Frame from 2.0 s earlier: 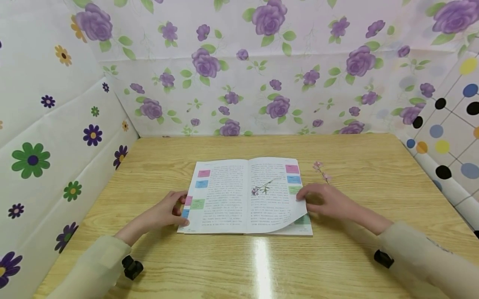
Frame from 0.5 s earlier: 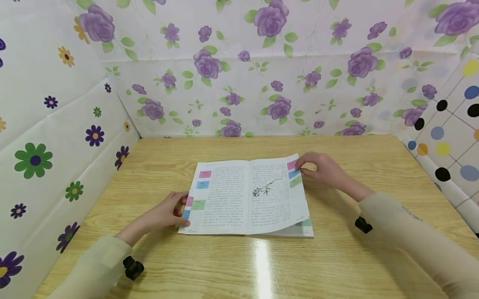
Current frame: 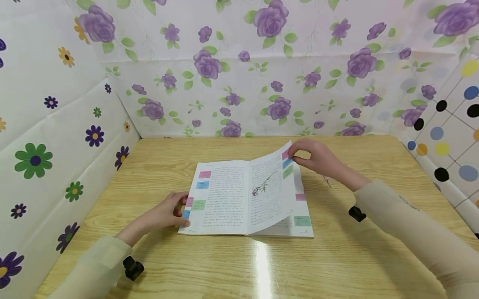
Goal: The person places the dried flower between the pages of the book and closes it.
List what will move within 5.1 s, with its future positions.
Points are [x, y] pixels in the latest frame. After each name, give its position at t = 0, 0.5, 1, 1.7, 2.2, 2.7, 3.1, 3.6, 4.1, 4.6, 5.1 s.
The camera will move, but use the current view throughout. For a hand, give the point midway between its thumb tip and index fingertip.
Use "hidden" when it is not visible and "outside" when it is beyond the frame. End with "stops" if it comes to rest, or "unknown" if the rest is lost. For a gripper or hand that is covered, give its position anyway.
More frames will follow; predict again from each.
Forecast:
right hand: [286, 159] [269, 149] [246, 146] [208, 154] [196, 166] [194, 176] [196, 179] [200, 181] stops

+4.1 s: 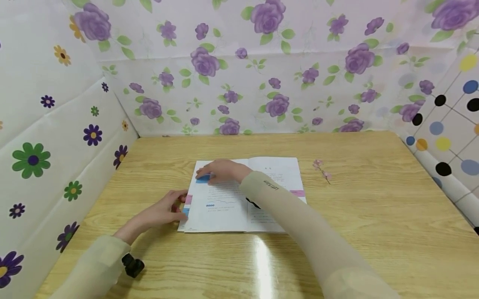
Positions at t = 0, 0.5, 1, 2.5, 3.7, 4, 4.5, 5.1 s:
pink dried flower sprig: [323, 170] [323, 170] [323, 170] hidden [321, 169] [318, 169] [314, 180] [318, 180]
right hand: [200, 180] [200, 180] [201, 180] [278, 152] [321, 178] [321, 179] [324, 187] [331, 187]

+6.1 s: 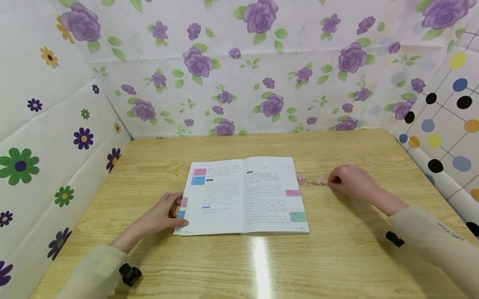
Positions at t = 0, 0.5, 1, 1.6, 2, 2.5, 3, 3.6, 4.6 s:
pink dried flower sprig: [311, 181] [311, 180] [311, 173] [308, 168] [293, 171] [268, 179] [259, 192] stops
right hand: [324, 184] [325, 185] [323, 179] [320, 169] [306, 166] [281, 173] [271, 184] stops

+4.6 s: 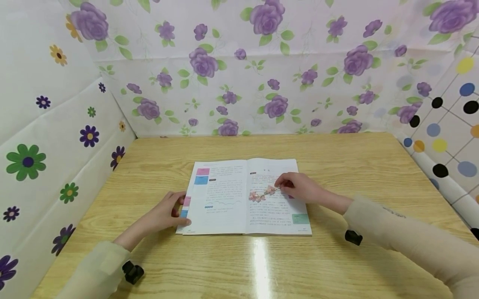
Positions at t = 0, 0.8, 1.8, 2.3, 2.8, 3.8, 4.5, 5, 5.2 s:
illustrated paperback book: [246, 197] [246, 197] [247, 197] [246, 196] [246, 194] [248, 192] [268, 191] [274, 194] [275, 195]
left hand: [188, 204] [189, 205] [189, 203] [187, 194] [192, 172] [220, 135] [262, 135] [288, 150] [291, 155]
right hand: [275, 187] [292, 191] [299, 207] [298, 207] [300, 209] stops

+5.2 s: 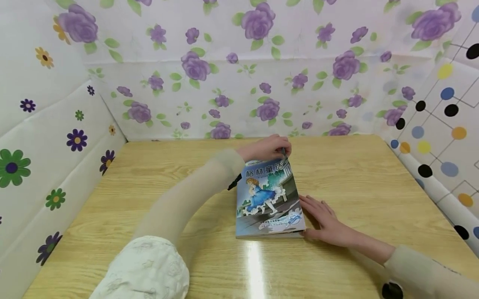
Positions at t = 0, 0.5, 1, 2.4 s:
left hand: [283, 157] [285, 163] [285, 167] [286, 169]

